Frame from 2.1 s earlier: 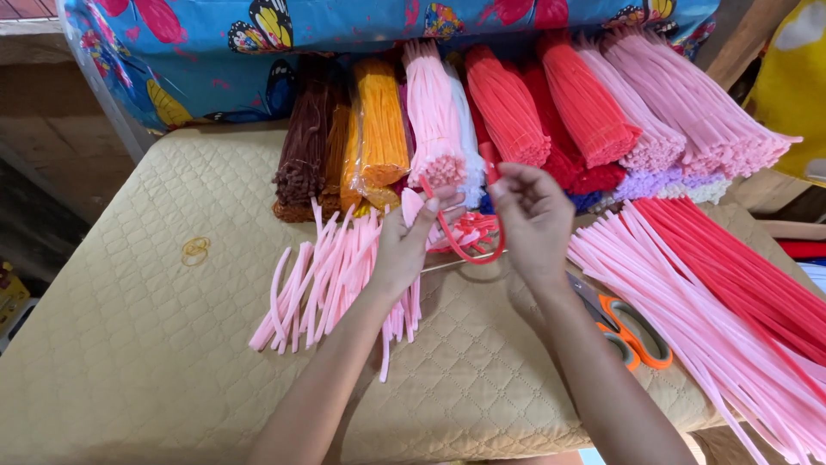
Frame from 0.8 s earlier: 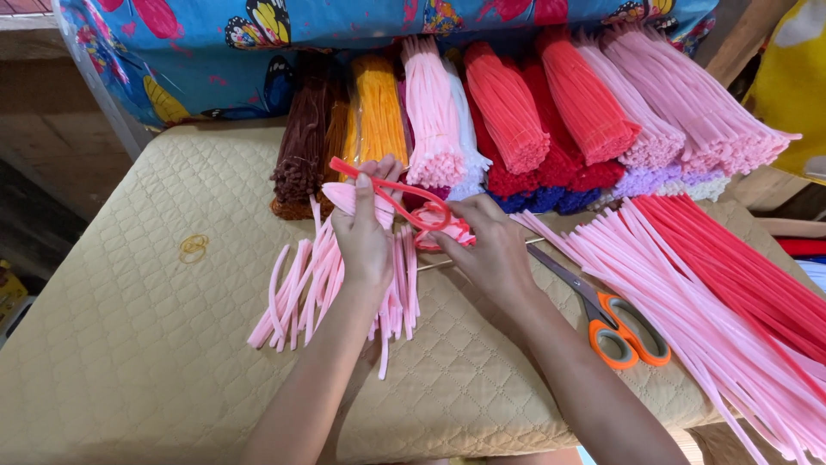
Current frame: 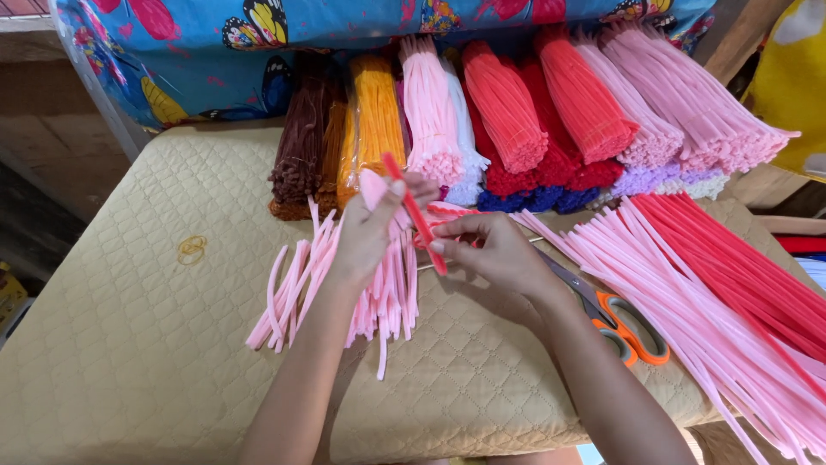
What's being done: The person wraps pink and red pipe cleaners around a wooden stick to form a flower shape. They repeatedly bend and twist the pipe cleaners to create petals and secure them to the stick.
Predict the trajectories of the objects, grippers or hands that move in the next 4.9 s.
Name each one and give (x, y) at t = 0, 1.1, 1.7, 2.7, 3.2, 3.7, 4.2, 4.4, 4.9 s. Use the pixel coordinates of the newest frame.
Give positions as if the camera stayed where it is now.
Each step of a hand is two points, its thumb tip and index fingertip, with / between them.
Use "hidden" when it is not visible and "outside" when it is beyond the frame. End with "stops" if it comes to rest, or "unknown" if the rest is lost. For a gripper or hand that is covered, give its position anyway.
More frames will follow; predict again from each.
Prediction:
red pipe cleaner: (426, 239) (433, 257) (485, 309) (524, 335) (526, 333) (496, 309) (479, 329) (468, 333) (480, 329)
small bunch of short pink pipe cleaners: (376, 192) (412, 227) (411, 229) (411, 225) (410, 223) (427, 239) (428, 249) stops
left hand: (399, 183)/(415, 172) (440, 230)/(454, 232) (443, 233)/(461, 235) (440, 234)/(457, 237) (438, 230)/(455, 229) (442, 255)/(454, 260) (444, 266)/(433, 289) (440, 264)/(431, 290) (449, 260)/(435, 280)
right hand: (433, 259)/(431, 246) (471, 199)/(462, 191) (477, 220)/(473, 226) (453, 264)/(451, 274) (457, 263)/(451, 270) (435, 246)/(433, 255) (442, 247)/(440, 242) (442, 244)/(442, 241) (445, 247)/(446, 249)

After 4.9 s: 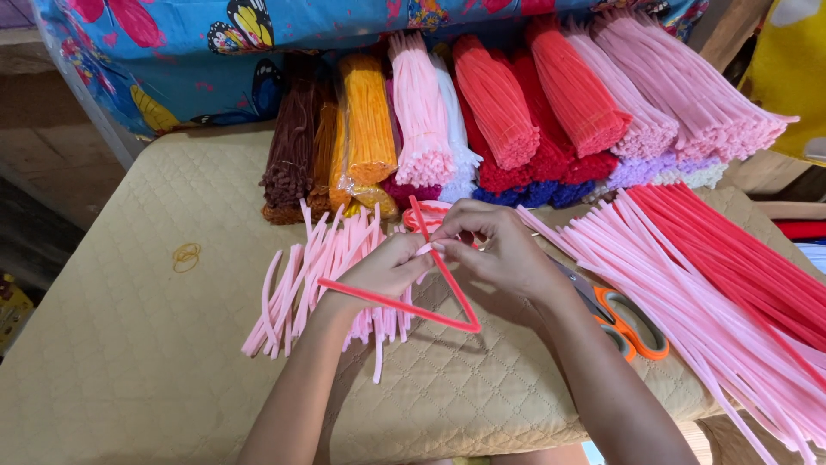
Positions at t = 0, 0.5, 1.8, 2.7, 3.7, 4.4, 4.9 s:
red pipe cleaner: (475, 328) (440, 249) (434, 255) (437, 193) (421, 182) (439, 202) (446, 196)
small bunch of short pink pipe cleaners: (425, 248) (429, 249) (417, 258) (411, 198) (395, 213) (408, 230) (419, 205)
left hand: (442, 259)/(428, 280) (425, 268)/(415, 286) (422, 267)/(436, 278) (427, 206)/(429, 196) (411, 180)/(414, 184) (432, 210)/(436, 208) (438, 214)/(440, 206)
right hand: (437, 247)/(438, 249) (519, 170)/(509, 164) (438, 256)/(433, 253) (445, 196)/(443, 193) (434, 206)/(432, 190) (441, 206)/(437, 205) (450, 199)/(447, 184)

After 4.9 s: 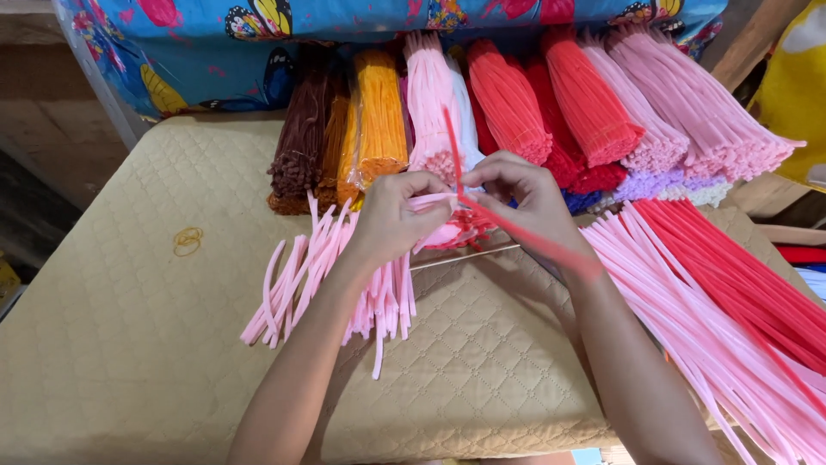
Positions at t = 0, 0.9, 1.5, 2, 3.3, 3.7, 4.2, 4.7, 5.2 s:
red pipe cleaner: (461, 198) (464, 176) (396, 134) (398, 139) (445, 176) (462, 184) (459, 217) (415, 164) (409, 150)
small bunch of short pink pipe cleaners: (432, 204) (436, 195) (410, 173) (404, 182) (443, 224) (453, 245) (432, 251) (409, 203) (406, 195)
thin wooden stick: (467, 256) (467, 256) (467, 256) (512, 202) (437, 176) (475, 195) (443, 209) (396, 165) (384, 154)
left hand: (450, 215)/(453, 207) (454, 197)/(456, 193) (399, 146)/(392, 123) (398, 144)/(400, 138) (450, 178)/(445, 189) (471, 187)/(465, 201) (455, 230)/(444, 226) (415, 164)/(407, 169) (403, 147)/(404, 158)
right hand: (465, 200)/(462, 185) (465, 187)/(464, 182) (505, 225)/(498, 218) (540, 229)/(526, 220) (524, 177)/(532, 158) (480, 176)/(480, 174) (508, 146)/(508, 143) (477, 181)/(474, 184) (466, 191)/(464, 189)

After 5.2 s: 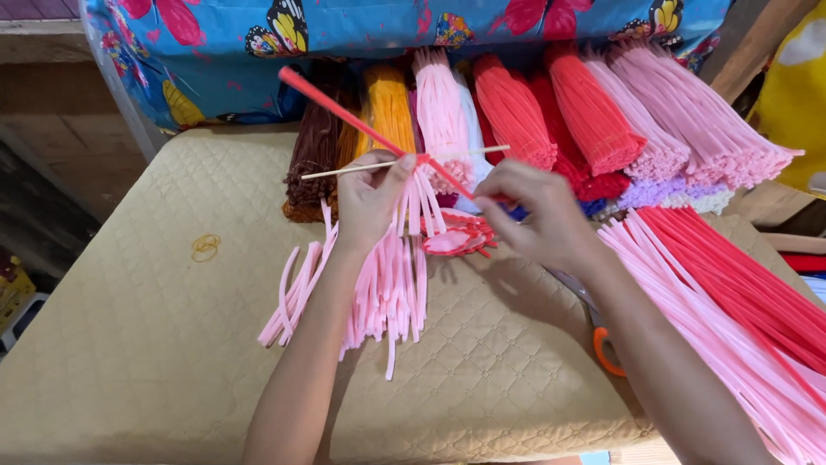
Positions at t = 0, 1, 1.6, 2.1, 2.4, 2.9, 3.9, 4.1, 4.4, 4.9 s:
red pipe cleaner: (421, 159) (423, 161) (422, 160) (422, 159) (434, 178) (429, 167) (452, 174) (458, 173) (463, 176) (478, 180)
small bunch of short pink pipe cleaners: (418, 201) (427, 206) (426, 203) (427, 202) (426, 220) (431, 208) (453, 219) (449, 209) (454, 209) (470, 217)
thin wooden stick: (405, 161) (422, 164) (415, 164) (414, 165) (414, 178) (413, 171) (445, 172) (449, 173) (452, 175) (471, 180)
left hand: (415, 157)/(416, 167) (421, 165)/(426, 172) (418, 157)/(420, 164) (420, 160)/(422, 167) (436, 183)/(435, 183) (428, 168)/(428, 170) (466, 201)/(449, 170) (466, 194)/(436, 155) (463, 197)/(434, 159) (399, 162)/(393, 120)
right hand: (475, 197)/(473, 196) (475, 190)/(475, 190) (478, 192)/(477, 190) (481, 177)/(479, 174) (486, 159)/(481, 153) (481, 155)/(479, 153) (463, 173)/(460, 168) (464, 187)/(472, 133) (461, 189)/(457, 174) (483, 191)/(476, 188)

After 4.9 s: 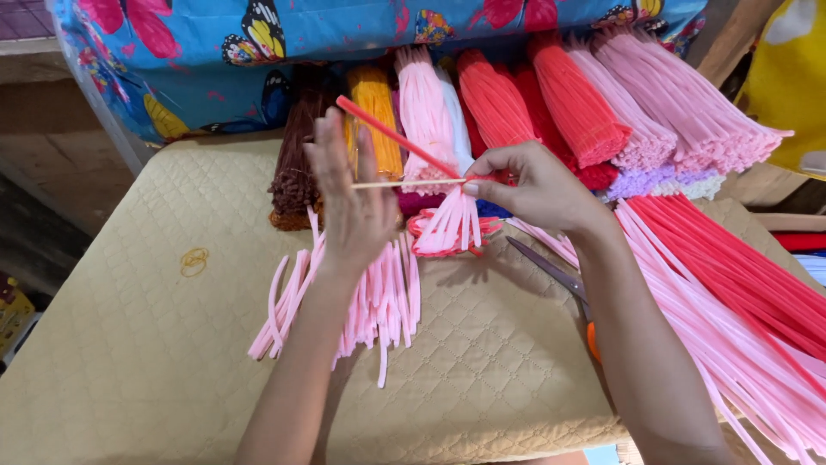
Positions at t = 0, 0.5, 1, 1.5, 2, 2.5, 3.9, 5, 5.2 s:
red pipe cleaner: (461, 180) (461, 186) (459, 184) (459, 185) (461, 184) (461, 187) (449, 216) (456, 212) (469, 192)
small bunch of short pink pipe cleaners: (454, 218) (464, 219) (458, 220) (457, 220) (461, 218) (453, 227) (456, 247) (469, 243) (461, 237)
thin wooden stick: (452, 181) (451, 187) (451, 185) (445, 187) (449, 188) (445, 189) (422, 225) (423, 219) (444, 194)
left hand: (381, 165)/(368, 124) (433, 237)/(429, 231) (418, 223)/(419, 226) (418, 200)/(413, 212) (419, 193)/(421, 198) (420, 200)/(424, 195) (415, 198)/(412, 191) (419, 202)/(414, 196) (427, 204)/(430, 200)
right hand: (466, 191)/(459, 188) (470, 189)/(466, 186) (470, 195)/(467, 185) (471, 194)/(466, 185) (478, 193)/(471, 185) (469, 195)/(461, 192) (465, 219)/(454, 213) (476, 216)/(468, 208) (480, 202)/(470, 198)

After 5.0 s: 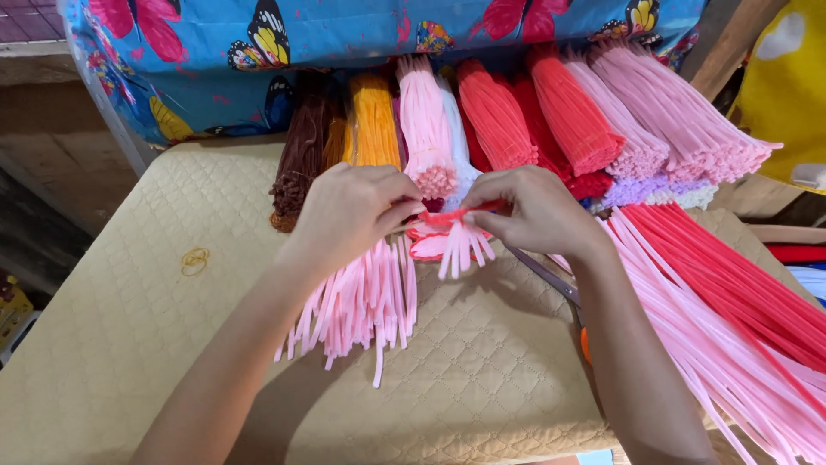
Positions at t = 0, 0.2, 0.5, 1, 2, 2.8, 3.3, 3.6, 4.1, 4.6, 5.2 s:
red pipe cleaner: (452, 216) (464, 196) (449, 173) (454, 204) (418, 226) (452, 197) (456, 198) (471, 183) (497, 171) (432, 205) (418, 193)
small bunch of short pink pipe cleaners: (463, 247) (456, 240) (438, 189) (447, 227) (422, 266) (449, 233) (456, 230) (477, 216) (505, 196) (431, 239) (419, 226)
thin wooden stick: (418, 221) (438, 197) (429, 173) (449, 202) (490, 260) stops
left hand: (416, 205)/(411, 200) (423, 207)/(426, 203) (417, 179)/(423, 189) (439, 213)/(440, 208) (421, 245)/(426, 216) (457, 220)/(454, 212) (425, 212)/(428, 199) (435, 227)/(430, 238) (450, 253)/(435, 258) (428, 229)/(427, 207) (405, 197)/(400, 198)
right hand: (470, 220)/(463, 212) (475, 207)/(465, 202) (464, 178)/(457, 172) (463, 216)/(454, 192) (479, 225)/(469, 180) (453, 213)/(448, 207) (462, 207)/(456, 206) (481, 183)/(477, 186) (508, 161)/(503, 160) (450, 202)/(444, 186) (457, 204)/(456, 199)

